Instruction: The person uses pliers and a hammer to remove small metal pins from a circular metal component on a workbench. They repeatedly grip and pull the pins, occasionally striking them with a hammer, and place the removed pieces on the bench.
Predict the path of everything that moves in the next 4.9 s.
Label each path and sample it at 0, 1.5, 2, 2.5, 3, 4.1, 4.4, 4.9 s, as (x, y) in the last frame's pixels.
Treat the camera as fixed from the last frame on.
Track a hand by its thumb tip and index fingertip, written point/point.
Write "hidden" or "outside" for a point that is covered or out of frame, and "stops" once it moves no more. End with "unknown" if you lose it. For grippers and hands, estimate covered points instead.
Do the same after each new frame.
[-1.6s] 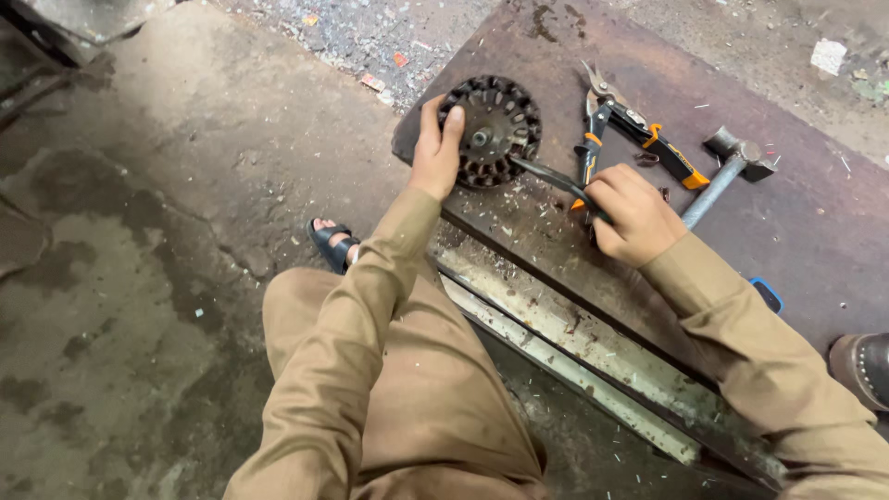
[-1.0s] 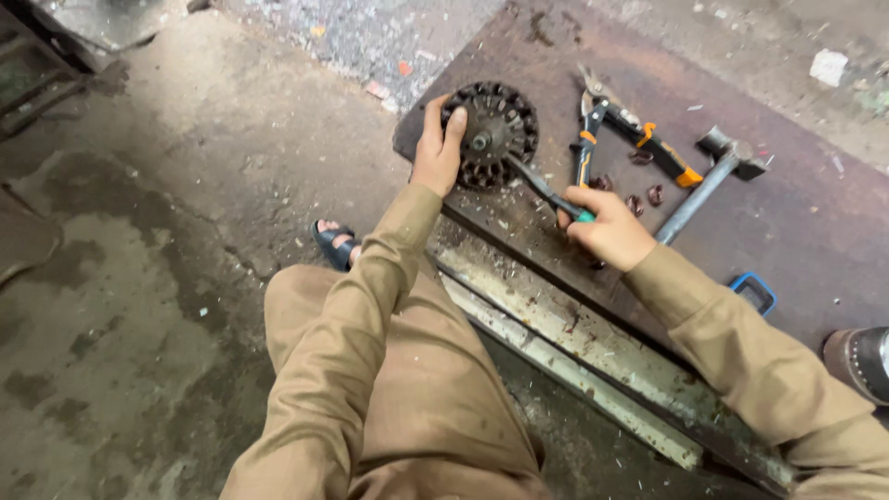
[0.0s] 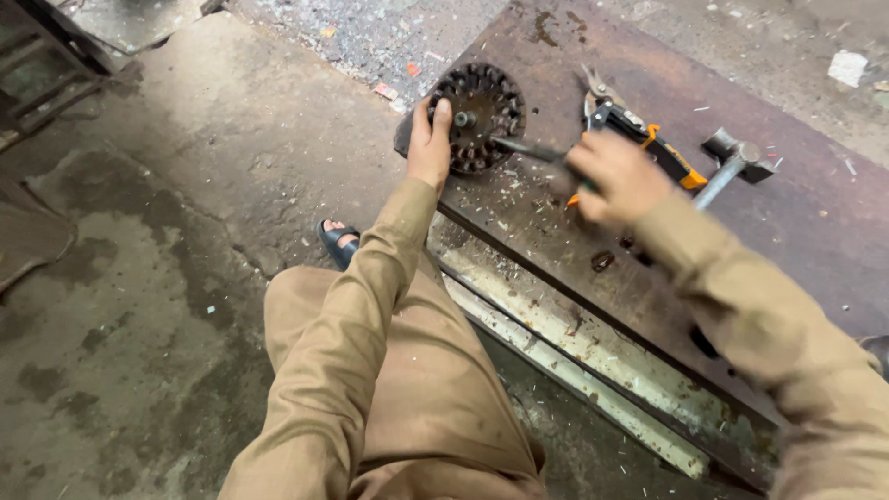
round slotted metal stator: (475, 119) (523, 157) (531, 152) (487, 149) (488, 148) (514, 155) (500, 149) (499, 154)
green-handled needle-nose pliers: (554, 158) (605, 247) (584, 224) (561, 197) (568, 170) (645, 246) (596, 209) (579, 195)
left hand: (442, 107)/(441, 99) (495, 145)/(489, 115) (576, 121)/(549, 101) (497, 82)/(486, 93) (486, 74)/(485, 82) (551, 94)/(526, 109) (515, 81)/(509, 87) (498, 84)/(494, 91)
right hand: (583, 192)/(573, 166) (611, 281)/(592, 270) (604, 257)/(594, 240) (570, 224)/(574, 213) (606, 190)/(590, 171) (667, 285)/(650, 264) (615, 236)/(606, 217) (602, 219)/(592, 203)

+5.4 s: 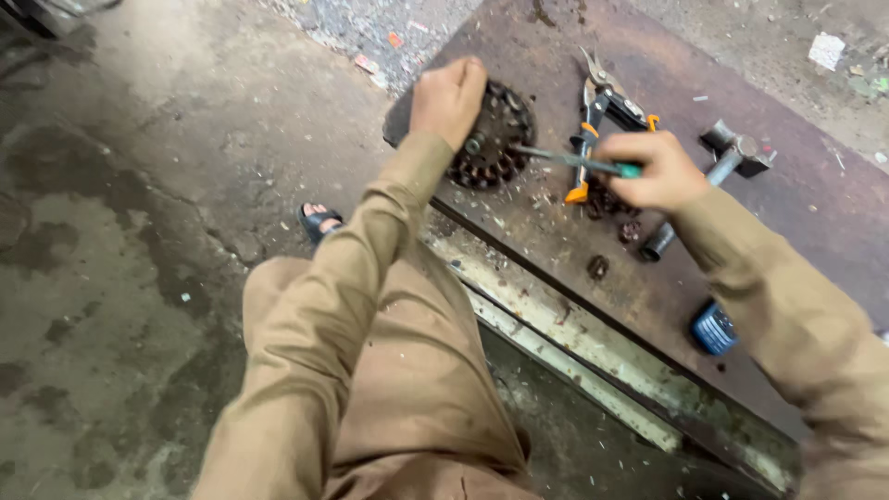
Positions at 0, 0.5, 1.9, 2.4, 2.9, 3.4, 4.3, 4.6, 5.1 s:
round slotted metal stator: (486, 135) (476, 155) (496, 160) (488, 158) (486, 150) (519, 167) (507, 156) (507, 164) (487, 164)
green-handled needle-nose pliers: (583, 162) (588, 154) (585, 185) (582, 173) (573, 132) (655, 277) (607, 174) (604, 174) (580, 167)
small copper coil piece: (517, 147) (519, 111) hidden hidden hidden hidden hidden hidden hidden
small copper coil piece: hidden hidden (525, 170) (520, 163) (509, 68) hidden hidden hidden hidden
small copper coil piece: hidden hidden hidden hidden hidden hidden (541, 165) (537, 173) (520, 165)
left hand: (472, 66)/(477, 81) (453, 86)/(457, 107) (514, 96)/(494, 109) (497, 99)/(488, 114) (463, 80)/(464, 107) (547, 109)/(534, 101) (544, 144)/(518, 109) (544, 142)/(518, 112) (510, 133)/(495, 116)
right hand: (618, 185)/(601, 169) (607, 185)/(597, 177) (618, 205)/(604, 184) (619, 195)/(593, 179) (584, 169)/(574, 163) (664, 291)/(641, 285) (646, 195)/(626, 170) (646, 178)/(626, 161) (604, 177)/(590, 178)

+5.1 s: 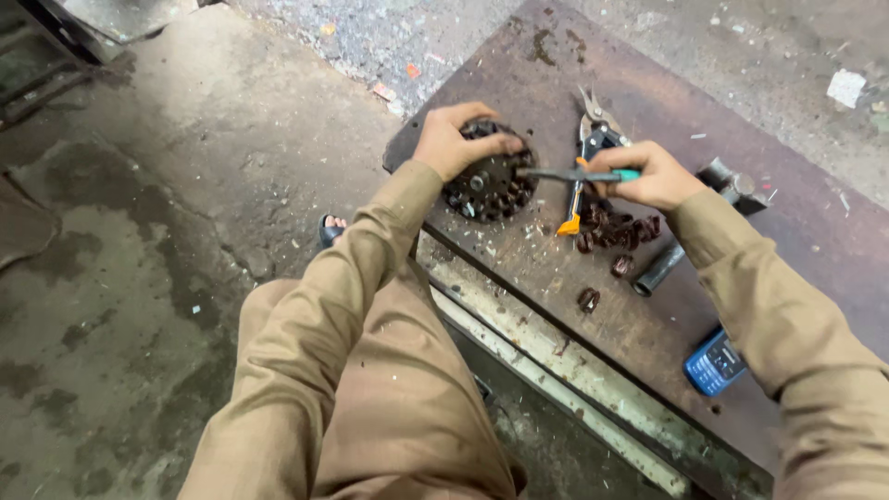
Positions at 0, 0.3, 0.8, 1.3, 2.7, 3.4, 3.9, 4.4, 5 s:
round slotted metal stator: (488, 171) (482, 161) (521, 169) (521, 171) (513, 177) (507, 175) (505, 171) (511, 168) (521, 169)
green-handled needle-nose pliers: (583, 176) (573, 164) (616, 230) (661, 250) (609, 200) (608, 189) (570, 215) (668, 285) (659, 285)
small copper coil piece: (522, 172) (511, 151) (565, 167) (634, 186) hidden hidden hidden hidden hidden
left hand: (511, 142)/(497, 123) (498, 128)/(486, 118) (554, 147)/(524, 125) (565, 153)/(528, 126) (544, 141)/(514, 134) (533, 136)/(508, 135) (531, 139)/(508, 138) (515, 127)/(494, 130) (549, 167)/(562, 126)
right hand: (607, 188)/(593, 188) (596, 186)/(587, 175) (628, 264)/(621, 262) (662, 279)/(650, 272) (646, 215)/(630, 212) (640, 212)/(619, 215) (589, 247)/(595, 231) (685, 264)/(655, 277) (671, 278)/(644, 291)

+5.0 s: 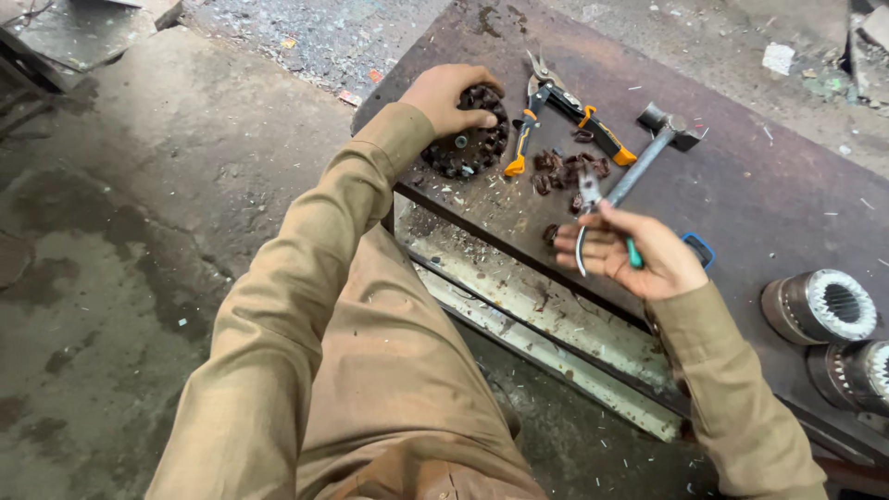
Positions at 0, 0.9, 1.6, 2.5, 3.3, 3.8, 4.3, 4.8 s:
green-handled needle-nose pliers: (596, 215) (542, 160) (539, 125) (525, 127) (591, 192) (564, 168) (556, 159) (554, 138)
left hand: (488, 127)/(494, 89) (489, 102)/(485, 83) (480, 95)/(469, 85) (478, 92)/(467, 83) (493, 88)/(478, 84) (492, 90)/(478, 85) (488, 88)/(474, 83) (481, 87)/(469, 82)
right hand: (605, 207)/(584, 223) (539, 177)/(555, 169) (544, 141)/(560, 130) (549, 133)/(541, 122) (593, 205)/(577, 193) (590, 196)/(584, 174) (583, 184)/(574, 164) (590, 148)/(570, 143)

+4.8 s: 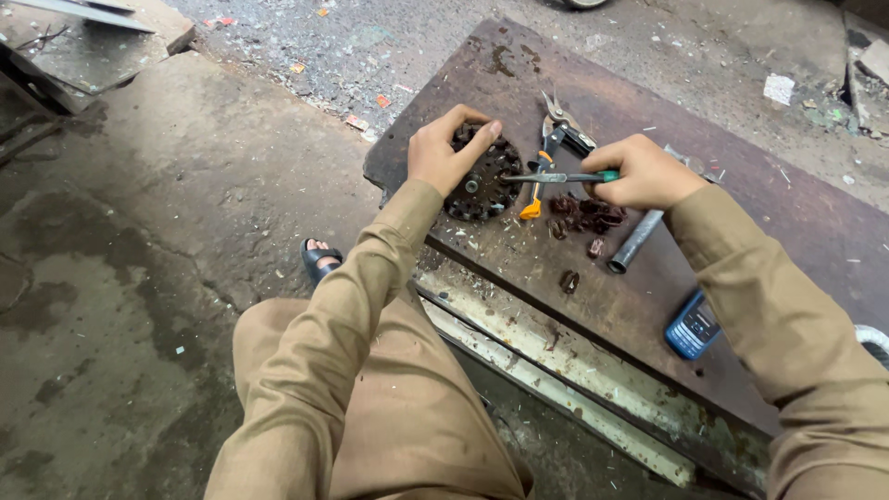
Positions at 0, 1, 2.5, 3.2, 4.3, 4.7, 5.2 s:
green-handled needle-nose pliers: (568, 178) (611, 227) (600, 223) (588, 220) (537, 210) (543, 178) (530, 178)
left hand: (496, 130)/(484, 122) (496, 139)/(484, 116) (509, 152)/(509, 126) (511, 137)/(498, 108) (483, 98)/(473, 109) stops
right hand: (605, 189)/(584, 183) (611, 250)/(594, 243) (581, 248)/(582, 242) (571, 247)/(571, 242) (545, 219)/(549, 228) (546, 176)/(558, 187) (531, 179)/(549, 194)

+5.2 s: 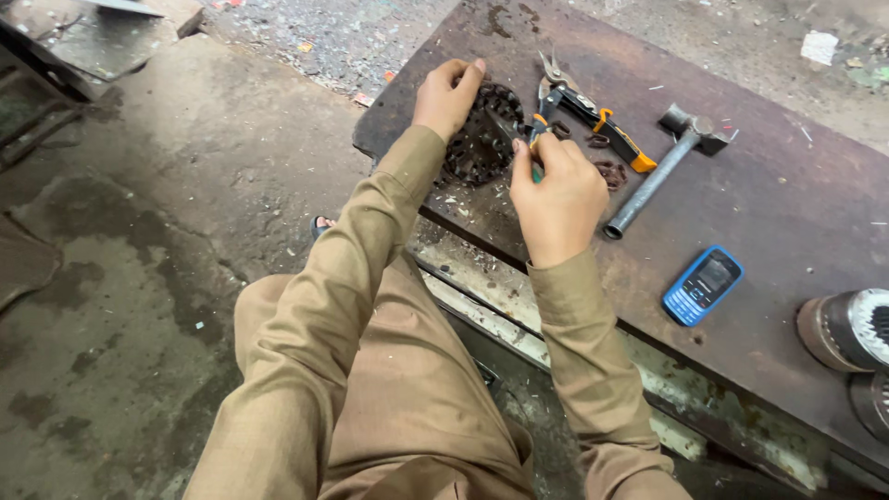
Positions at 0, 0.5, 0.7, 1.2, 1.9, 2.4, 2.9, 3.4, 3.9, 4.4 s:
green-handled needle-nose pliers: (517, 143) (519, 138) (513, 140) (531, 146) (521, 145) (520, 143) (532, 150) (520, 142) (526, 149) (531, 128)
left hand: (481, 66)/(475, 74) (481, 61)/(477, 69) (481, 61)/(475, 73) (487, 58)/(476, 59) (483, 58)/(484, 70) (479, 61)/(477, 71) (478, 65)/(477, 94) (475, 65)/(493, 77) (477, 65)/(496, 72) (476, 64)/(493, 69)
right hand: (517, 144)/(537, 159) (514, 146)/(531, 162) (502, 172)/(516, 168) (521, 156)/(543, 139) (512, 146)/(523, 124) (512, 147)/(520, 123) (524, 158)/(533, 136) (518, 157)/(525, 130) (521, 163)/(519, 135) (547, 151)/(530, 125)

